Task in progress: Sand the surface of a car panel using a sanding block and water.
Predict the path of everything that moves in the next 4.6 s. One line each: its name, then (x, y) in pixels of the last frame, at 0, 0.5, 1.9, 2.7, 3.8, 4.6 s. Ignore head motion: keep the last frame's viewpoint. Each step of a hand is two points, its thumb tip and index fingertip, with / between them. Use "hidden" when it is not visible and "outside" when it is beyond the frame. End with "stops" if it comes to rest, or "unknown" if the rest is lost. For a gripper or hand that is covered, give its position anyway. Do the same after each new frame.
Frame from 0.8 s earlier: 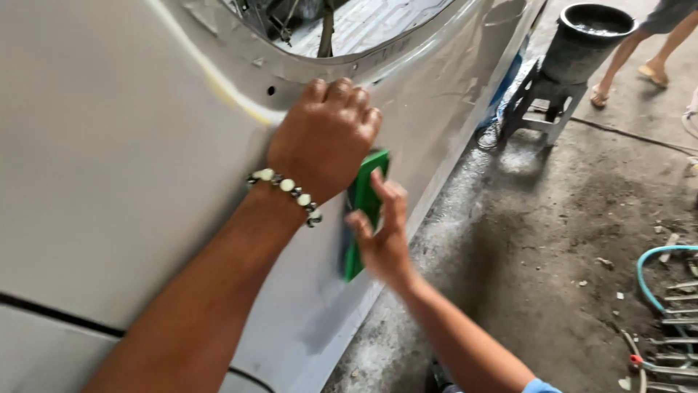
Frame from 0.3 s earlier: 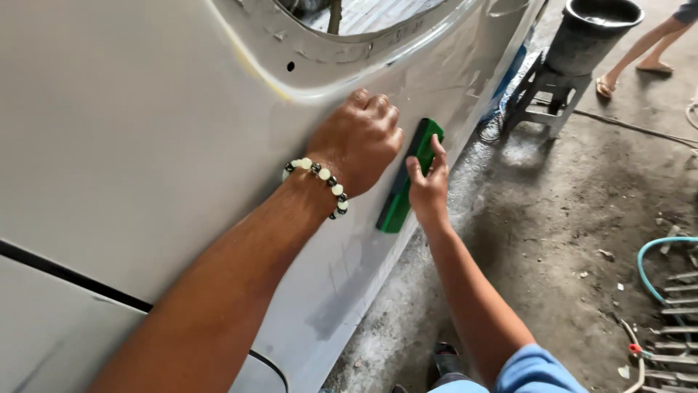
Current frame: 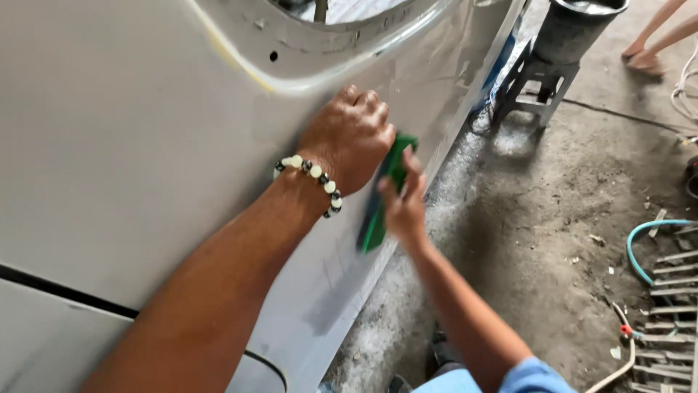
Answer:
green sanding block: (386, 193) (394, 201) (370, 272) (385, 239) (446, 216) (512, 185)
left hand: (376, 148)/(370, 136) (377, 149)/(375, 140) (386, 148)/(381, 141) (391, 154)/(383, 146) (428, 135)/(428, 133) (527, 150)/(525, 146)
right hand: (379, 182)/(404, 151) (391, 186)/(413, 164) (377, 250)/(397, 231) (382, 232)/(402, 206) (452, 192)/(452, 184) (519, 164)/(516, 156)

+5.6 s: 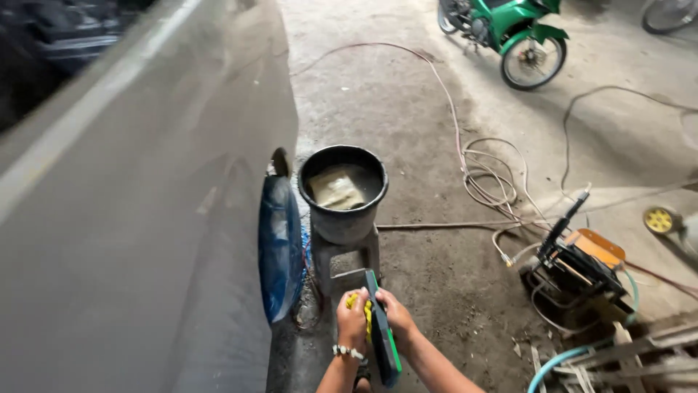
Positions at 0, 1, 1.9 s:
green sanding block: (382, 327) (356, 191) (354, 187)
yellow sponge cloth: (361, 307) (342, 192) hidden
left hand: (362, 287)/(366, 290) (343, 189)/(335, 190) (344, 194)/(340, 192)
right hand: (379, 292)/(370, 287) (346, 176)/(341, 188) (346, 177)/(351, 179)

